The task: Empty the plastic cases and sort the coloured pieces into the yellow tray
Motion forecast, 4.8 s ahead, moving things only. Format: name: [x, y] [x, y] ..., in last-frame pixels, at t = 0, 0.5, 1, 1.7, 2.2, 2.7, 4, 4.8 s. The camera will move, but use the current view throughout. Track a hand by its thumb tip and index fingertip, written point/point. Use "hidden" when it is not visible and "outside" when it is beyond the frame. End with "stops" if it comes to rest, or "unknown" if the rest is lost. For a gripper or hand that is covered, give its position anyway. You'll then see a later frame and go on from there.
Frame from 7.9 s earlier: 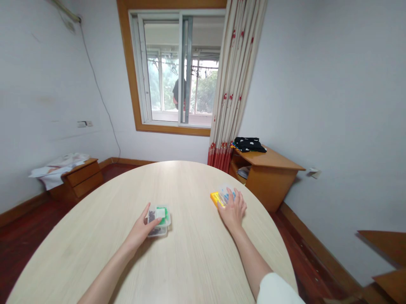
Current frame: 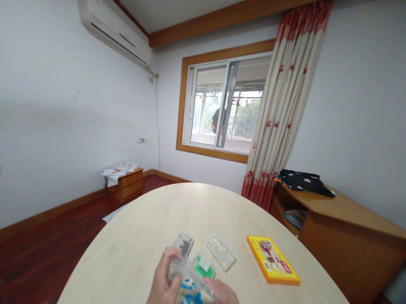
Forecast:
clear plastic case for blue pieces: [192, 283] [188, 280] [194, 286] [194, 287] [161, 248] [146, 244] [147, 252] [147, 252]
clear labelled plastic case for green pieces: [204, 267] [204, 267] [204, 267] [204, 267] [204, 267] [202, 271] [194, 289] [191, 290]
small blue pieces: [190, 291] [191, 296] [190, 301] [188, 303] [188, 303] [188, 303] hidden hidden
small green pieces: [204, 269] [204, 269] [204, 269] [204, 269] [204, 269] [201, 272] [196, 291] [192, 292]
left hand: [177, 272]/[180, 261] [183, 268]/[182, 261] [181, 276]/[189, 272] [180, 273]/[186, 276] [154, 232]/[152, 240] [137, 232]/[136, 236] [195, 303]/[197, 281] outside/[193, 259]

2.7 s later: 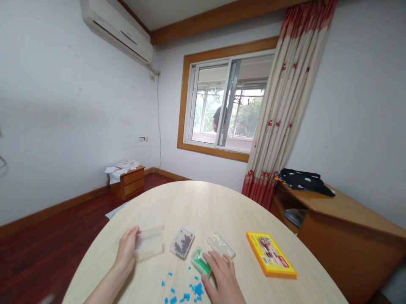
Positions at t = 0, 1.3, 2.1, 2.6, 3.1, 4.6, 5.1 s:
clear labelled plastic case for green pieces: [202, 263] [196, 278] [193, 279] [191, 277] [192, 275] [197, 278] [195, 278]
small green pieces: [202, 263] [198, 278] [194, 279] [191, 275] [191, 275] [197, 279] [196, 276]
left hand: [140, 226]/[139, 230] [196, 291]/[198, 273] [197, 301]/[194, 253] [190, 283]/[198, 267] [188, 278]/[193, 263] [192, 297]/[195, 261] [190, 294]/[195, 261]
right hand: [204, 276]/[203, 256] [198, 291]/[193, 266] [200, 292]/[194, 264] [202, 287]/[195, 272] [196, 288]/[191, 281] [196, 297]/[203, 258] unknown

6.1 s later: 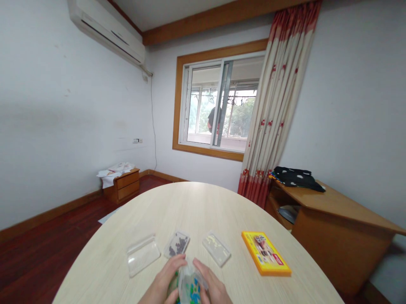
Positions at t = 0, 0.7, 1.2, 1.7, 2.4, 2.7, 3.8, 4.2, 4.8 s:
clear labelled plastic case for green pieces: [189, 284] [190, 281] [168, 248] [161, 248] [153, 239] [147, 238] [147, 246] stops
clear plastic case for cream pieces: [216, 248] [216, 248] [216, 248] [216, 248] [216, 248] [216, 246] [189, 268] [187, 275] [185, 275]
small cream pieces: [216, 247] [216, 247] [216, 247] [216, 247] [216, 247] [214, 243] [191, 271] [189, 278] hidden
left hand: [176, 288]/[188, 265] [171, 285]/[188, 266] [167, 258]/[162, 234] [165, 254]/[159, 247] [157, 240]/[150, 240] [147, 239]/[141, 241] [182, 300]/[193, 256] [189, 296]/[190, 258] outside/[189, 268]
right hand: [200, 284]/[190, 263] [206, 283]/[193, 264] [209, 272]/[199, 259] [217, 269]/[209, 247] [216, 269]/[208, 248] [217, 269]/[209, 247] [194, 293]/[195, 262] [191, 299]/[191, 265] [194, 302]/[191, 267]

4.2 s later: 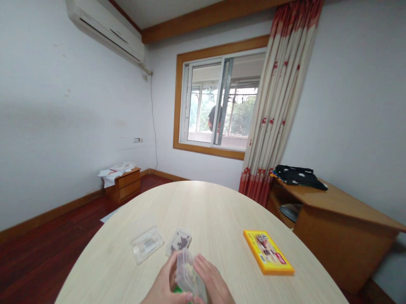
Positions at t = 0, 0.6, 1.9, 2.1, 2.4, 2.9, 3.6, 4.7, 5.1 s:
clear plastic case for cream pieces: [190, 275] [187, 275] [192, 281] [192, 282] [191, 277] [158, 238] [153, 239] [174, 240] [179, 229]
clear plastic case of brown pieces: [179, 242] [179, 242] [179, 242] [179, 242] [179, 242] [179, 242] [188, 245] [209, 241] [213, 243]
left hand: [191, 296]/[191, 258] outside/[191, 267] [187, 296]/[194, 272] [186, 292]/[194, 280] [181, 282]/[187, 268] [163, 241]/[148, 231] [159, 245]/[147, 229] [169, 251]/[167, 235] [169, 262]/[172, 253]
right hand: [194, 298]/[193, 264] [196, 302]/[193, 267] [211, 282]/[201, 267] [212, 281]/[200, 269] [210, 278]/[201, 269] [207, 273]/[193, 254] [202, 261]/[189, 246] [212, 248]/[209, 240] [213, 245]/[216, 240]

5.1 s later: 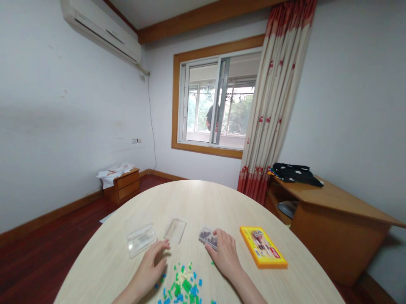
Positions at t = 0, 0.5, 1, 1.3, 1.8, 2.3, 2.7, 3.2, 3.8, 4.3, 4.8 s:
clear plastic case of brown pieces: [209, 239] [181, 261] [178, 268] [180, 274] [181, 264] [178, 261] [183, 261] [179, 267] [176, 263] [177, 267] [180, 264]
left hand: [167, 258]/[170, 250] [174, 274]/[179, 241] [177, 283]/[181, 248] [181, 297]/[184, 251] [180, 289]/[179, 243] [175, 280]/[183, 260] [174, 261]/[169, 273] [174, 273]/[177, 246] [178, 272]/[177, 248] [177, 275]/[178, 248] [175, 277]/[175, 239]
right hand: [210, 242]/[213, 237] [182, 277]/[182, 248] [176, 285]/[178, 260] [186, 272]/[180, 260] [178, 281]/[181, 248] [188, 258]/[184, 238] [182, 272]/[182, 245] [179, 284]/[177, 255] [181, 280]/[177, 253] [189, 274]/[178, 254] [194, 266]/[183, 253]

